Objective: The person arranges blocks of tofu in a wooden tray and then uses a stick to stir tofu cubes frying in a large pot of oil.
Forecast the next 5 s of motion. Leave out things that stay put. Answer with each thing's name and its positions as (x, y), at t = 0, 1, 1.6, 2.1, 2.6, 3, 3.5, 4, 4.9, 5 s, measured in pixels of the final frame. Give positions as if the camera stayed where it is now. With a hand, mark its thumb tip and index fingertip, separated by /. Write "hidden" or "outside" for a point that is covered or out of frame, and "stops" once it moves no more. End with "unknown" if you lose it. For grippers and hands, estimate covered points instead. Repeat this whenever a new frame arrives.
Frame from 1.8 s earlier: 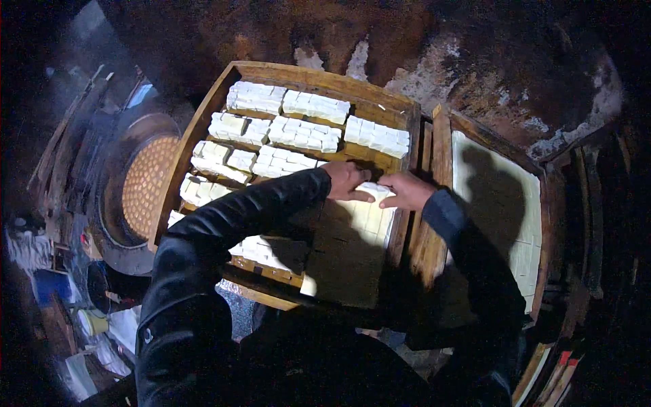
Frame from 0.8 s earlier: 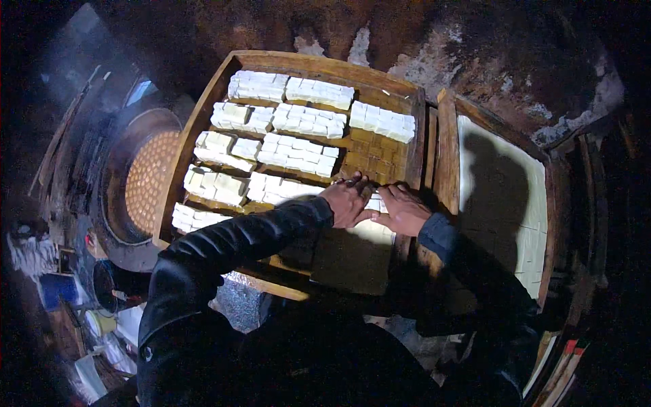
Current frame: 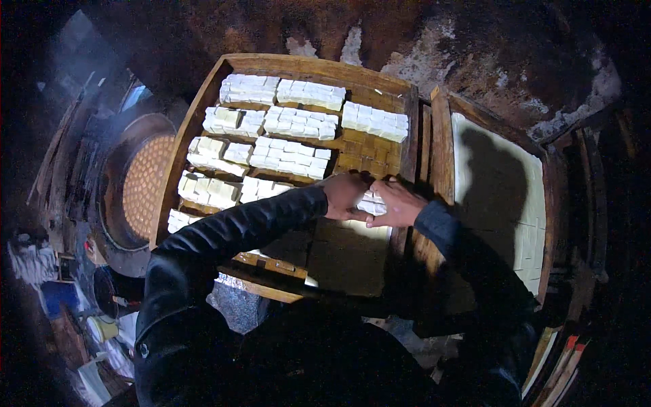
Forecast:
bunch of white tofu blocks: (368, 203) (374, 159) (372, 165) (373, 166) (374, 167) (363, 163) (355, 160) (367, 165) stops
bunch of white tofu blocks: (351, 242) (351, 242) (351, 242) (351, 242) (351, 242) (351, 242) (351, 242) (351, 242) (351, 217) (351, 218)
left hand: (370, 221)/(370, 181) (372, 179)/(370, 144) (364, 178)/(369, 150) (367, 183)/(367, 151) (361, 184)/(366, 149) (347, 178)/(357, 148) (334, 172)/(348, 142) (347, 174)/(358, 143) (348, 212)/(350, 199) (350, 213)/(356, 199)
right hand: (370, 224)/(375, 190) (375, 182)/(380, 151) (382, 181)/(384, 155) (379, 187)/(384, 151) (385, 190)/(390, 150) (362, 178)/(371, 154) (347, 178)/(358, 151) (369, 186)/(373, 163) (365, 215)/(371, 201) (366, 215)/(371, 201)

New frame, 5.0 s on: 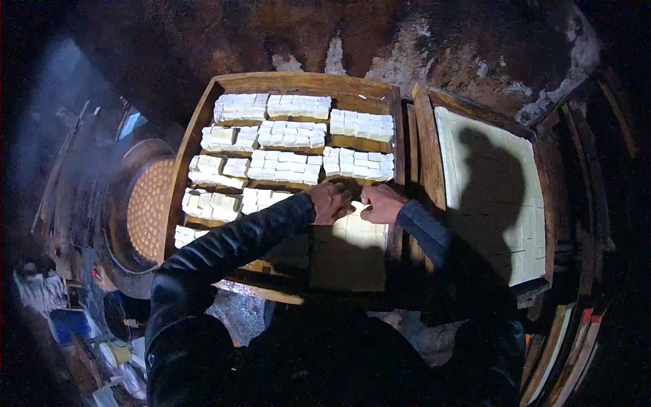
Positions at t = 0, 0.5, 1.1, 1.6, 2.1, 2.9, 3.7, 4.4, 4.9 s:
bunch of white tofu blocks: (351, 222) (352, 222) (355, 219) (359, 215) (356, 225) (358, 230) (363, 227) (358, 248) (358, 244)
left hand: (347, 214)/(352, 200) (351, 213)/(351, 198) (360, 214)/(359, 196) (360, 220)/(354, 201) (362, 223)/(356, 200) (363, 234)/(357, 214) (368, 230)/(357, 212) (365, 256)/(355, 225) (365, 249)/(353, 228)
right hand: (363, 215)/(366, 201) (365, 217)/(362, 202) (379, 218)/(366, 199) (376, 217)/(370, 201) (372, 228)/(364, 205) (372, 241)/(366, 215) (375, 239)/(367, 215) (368, 262)/(368, 230) (368, 264)/(366, 224)

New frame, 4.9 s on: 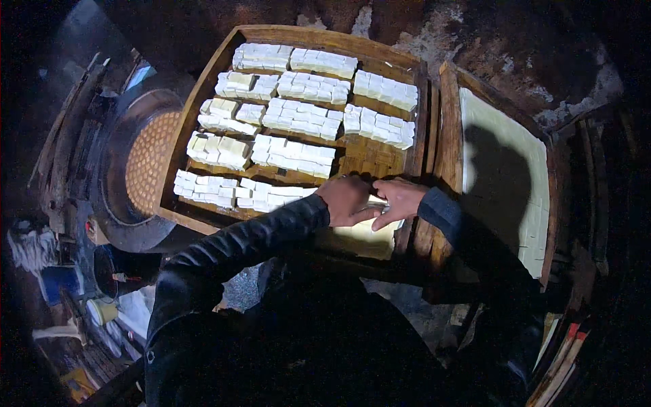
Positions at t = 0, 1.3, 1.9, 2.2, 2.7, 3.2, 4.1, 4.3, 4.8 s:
bunch of white tofu blocks: (370, 208) (380, 175) (376, 168) (377, 169) (385, 170) (375, 167) (352, 166) stops
left hand: (377, 214)/(365, 191) (381, 192)/(378, 162) (371, 181)/(376, 150) (371, 183)/(374, 150) (380, 185)/(387, 156) (359, 185)/(369, 144) (332, 182)/(343, 141) (330, 179)/(340, 147) (345, 155)/(357, 136)
right hand: (377, 231)/(378, 190) (388, 198)/(384, 162) (385, 185)/(391, 155) (385, 189)/(390, 156) (398, 187)/(404, 161) (384, 192)/(387, 149) (352, 182)/(358, 151) (357, 181)/(361, 153) (357, 183)/(364, 154)

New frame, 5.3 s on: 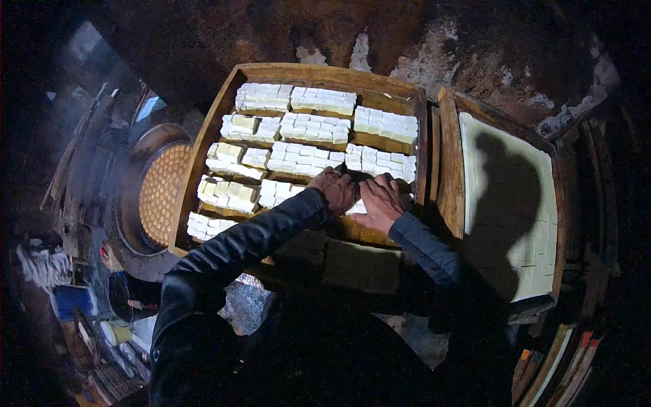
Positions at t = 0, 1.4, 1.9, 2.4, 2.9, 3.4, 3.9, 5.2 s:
bunch of white tofu blocks: (358, 203) (374, 204) stops
left hand: (349, 204)/(350, 192) (353, 259)/(361, 238) (367, 260)/(368, 236) (369, 264)/(364, 242) (366, 266)/(366, 241) (345, 265)/(351, 248) (352, 271)/(359, 250) (364, 279)/(362, 251)
right hand: (356, 219)/(363, 184) (377, 259)/(374, 241) (386, 261)/(380, 243) (388, 261)/(383, 244) (382, 270)/(377, 251) (366, 270)/(367, 252) (370, 279)/(369, 260) (384, 286)/(383, 261)

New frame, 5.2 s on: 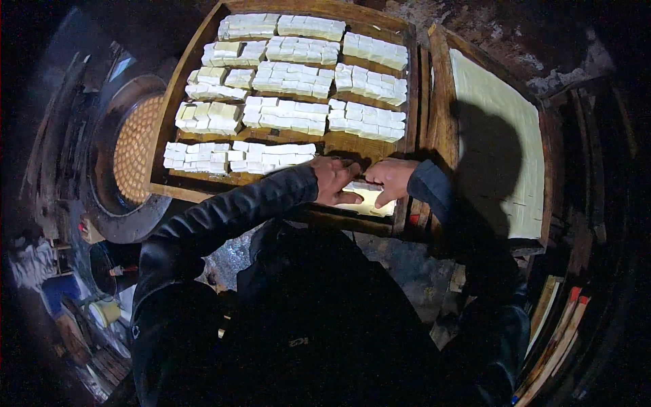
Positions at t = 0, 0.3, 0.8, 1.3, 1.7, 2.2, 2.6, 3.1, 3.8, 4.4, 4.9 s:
bunch of white tofu blocks: (361, 195) (363, 194) (363, 195) (366, 172) (358, 170) (356, 174) (358, 178) (360, 176) (364, 176) stops
left hand: (358, 201)/(354, 172) (358, 203)/(355, 174) (348, 202)/(357, 176) (354, 181)/(363, 154) (340, 197)/(350, 186) (338, 196)/(342, 188) (341, 189)/(357, 176) (339, 184)/(359, 171) (362, 191)/(363, 155) (345, 188)/(355, 157) (372, 192)/(376, 160)
right hand: (379, 210)/(376, 185) (380, 210)/(371, 181) (381, 207)/(371, 177) (387, 184)/(382, 168) (376, 204)/(371, 192) (380, 209)/(368, 195) (381, 200)/(373, 185) (384, 194)/(380, 181) (378, 192)/(376, 157) (372, 193)/(374, 158) (385, 192)/(388, 158)

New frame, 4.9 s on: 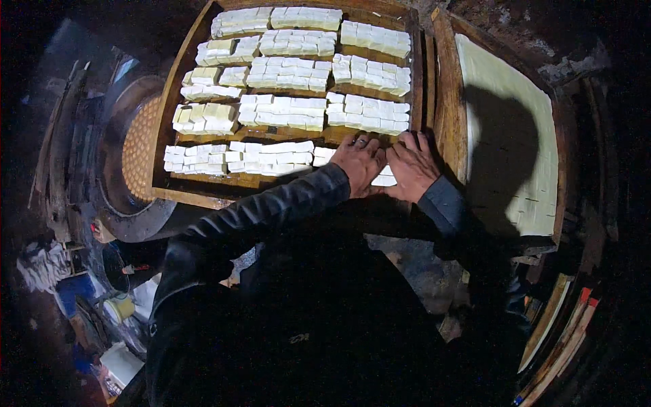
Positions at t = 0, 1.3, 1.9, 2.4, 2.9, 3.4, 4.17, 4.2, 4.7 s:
bunch of white tofu blocks: (371, 170) (348, 169) (341, 170) (337, 170) (341, 171) (344, 171) (353, 133) (353, 133) hidden
left hand: (376, 188)/(379, 154) (333, 182)/(342, 151) (313, 176)/(316, 163) (317, 188)/(328, 174) (324, 173)/(332, 156) (331, 168)/(341, 152) (196, 249)/(180, 222) (187, 271)/(176, 251) (185, 314)/(183, 313)
right hand: (389, 187)/(392, 151) (351, 182)/(358, 152) (345, 189)/(344, 145) (342, 186)/(339, 150) (346, 186)/(347, 153) (348, 189)/(352, 149) (352, 212)/(363, 184) (335, 218)/(341, 191) (188, 247)/(187, 236)

